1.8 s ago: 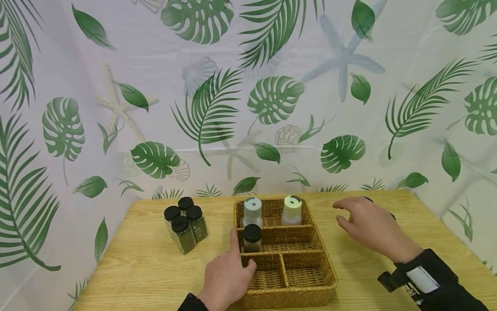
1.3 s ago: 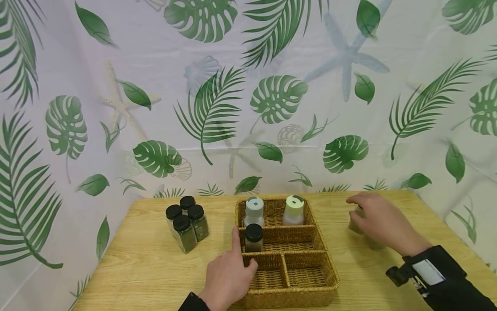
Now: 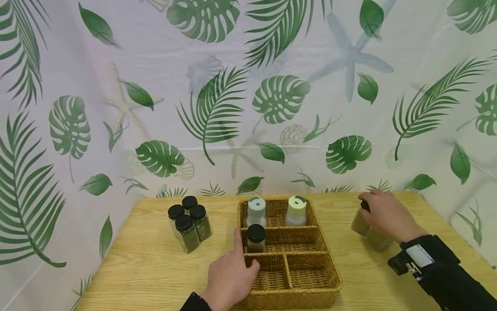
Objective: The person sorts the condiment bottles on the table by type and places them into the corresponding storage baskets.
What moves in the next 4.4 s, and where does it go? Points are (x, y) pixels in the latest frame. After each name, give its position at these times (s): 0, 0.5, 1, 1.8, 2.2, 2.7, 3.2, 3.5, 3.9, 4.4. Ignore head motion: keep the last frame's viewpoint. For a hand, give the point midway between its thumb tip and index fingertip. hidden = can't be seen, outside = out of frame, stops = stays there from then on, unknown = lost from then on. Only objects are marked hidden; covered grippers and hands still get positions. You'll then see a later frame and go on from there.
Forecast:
black-lidded jar of brown spice: (362, 219) (361, 219) (361, 216) (351, 215) (339, 217) (318, 223) (298, 232) (291, 237) (284, 239) (283, 239)
right hand: (359, 199) (359, 200) (356, 200) (346, 198) (335, 201) (317, 206) (297, 217) (291, 222) (284, 228) (284, 229)

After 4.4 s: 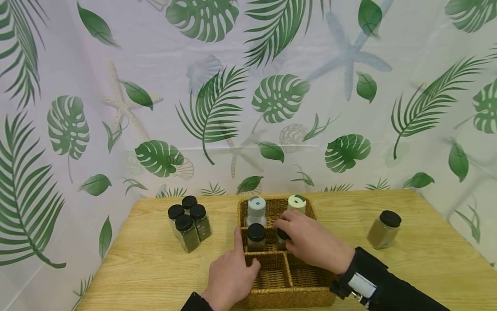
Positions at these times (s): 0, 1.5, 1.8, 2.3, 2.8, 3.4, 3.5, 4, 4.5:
black-lidded jar of brown spice: (384, 230) (384, 230) (384, 230) (384, 230) (387, 233) (386, 233) (386, 233) (385, 234) (374, 230)
right hand: (284, 228) (340, 214) (352, 213) (369, 212) (380, 213) (380, 212) (379, 213) (379, 214) (367, 211)

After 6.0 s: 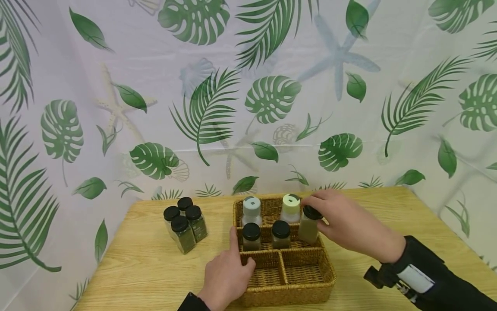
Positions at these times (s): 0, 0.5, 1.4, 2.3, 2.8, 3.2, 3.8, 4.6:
black-lidded jar of brown spice: (310, 224) (306, 232) stops
left hand: (252, 233) (251, 233) (251, 234) (252, 234) (251, 234) (252, 234) (251, 233) (238, 220)
right hand: (310, 208) (306, 217) (306, 226) (313, 217) (318, 212) (312, 210) stops

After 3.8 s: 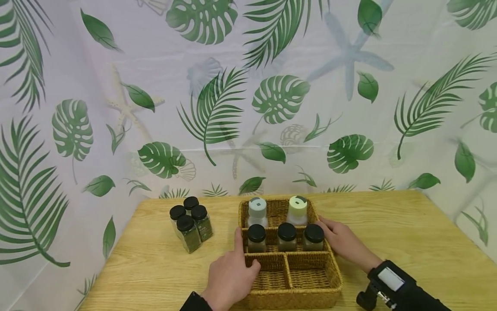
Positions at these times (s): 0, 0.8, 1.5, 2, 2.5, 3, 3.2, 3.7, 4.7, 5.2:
black-lidded jar of green herbs: (202, 224) (202, 224) (206, 219) (207, 220) (208, 220) (216, 218) (220, 218) (238, 217) (310, 249) (324, 260)
left hand: (256, 235) (244, 221) (218, 208) (216, 209) (218, 211) (226, 203) (230, 201) (249, 202) (317, 232) (329, 246)

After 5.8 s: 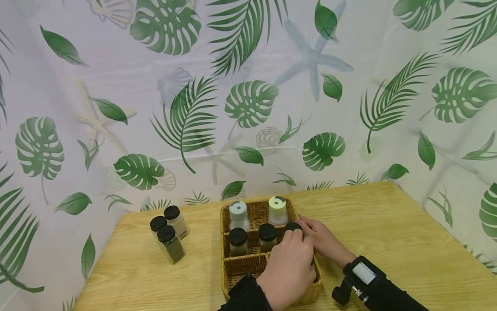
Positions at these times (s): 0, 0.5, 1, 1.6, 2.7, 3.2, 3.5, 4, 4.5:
left hand: (314, 247) (315, 245) (308, 239) (265, 218) (201, 220) (191, 225) (188, 224) stops

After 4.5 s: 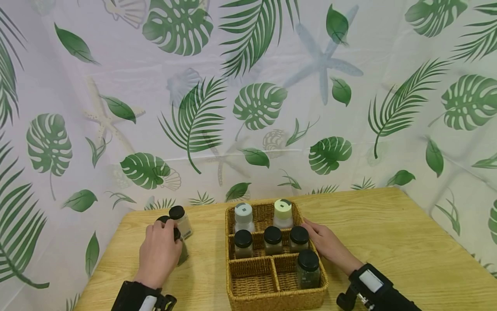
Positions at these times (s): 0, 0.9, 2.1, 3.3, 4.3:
black-lidded jar of green herbs: (179, 244) (189, 240) (213, 237) (276, 250) (295, 264)
left hand: (191, 226) (200, 219) (222, 216) (282, 230) (301, 242)

